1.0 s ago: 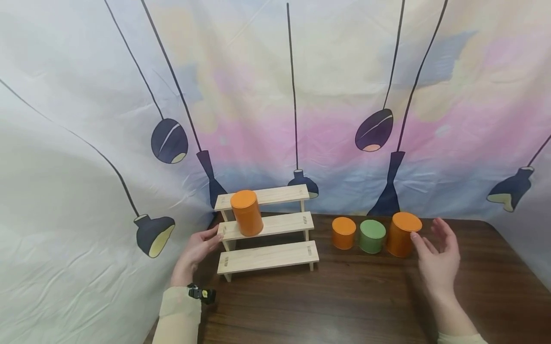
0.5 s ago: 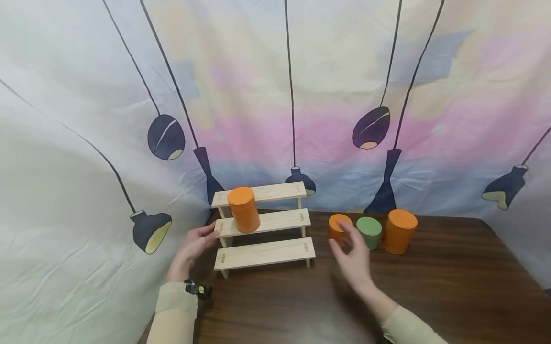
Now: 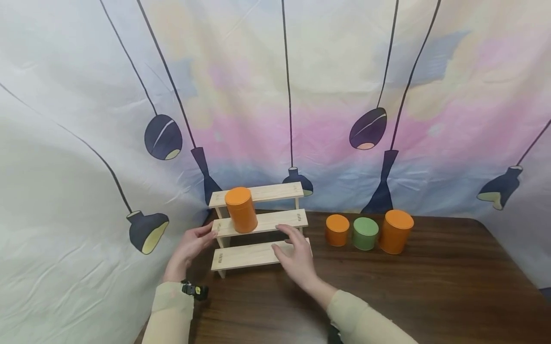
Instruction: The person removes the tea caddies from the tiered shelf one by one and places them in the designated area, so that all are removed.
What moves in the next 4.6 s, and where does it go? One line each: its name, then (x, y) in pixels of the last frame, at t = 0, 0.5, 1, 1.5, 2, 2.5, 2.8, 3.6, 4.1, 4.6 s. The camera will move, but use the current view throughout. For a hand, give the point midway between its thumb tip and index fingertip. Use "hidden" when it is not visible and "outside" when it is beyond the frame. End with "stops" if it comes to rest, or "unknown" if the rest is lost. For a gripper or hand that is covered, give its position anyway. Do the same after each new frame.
tall orange cylindrical tea caddy: (241, 210) (241, 210) (241, 210) (241, 209) (241, 209) (241, 209) (241, 210) (256, 211) (310, 206) (380, 200)
right hand: (269, 236) (253, 224) (245, 219) (240, 211) (240, 209) (238, 209) (236, 208) (252, 212) (309, 205) (377, 202)

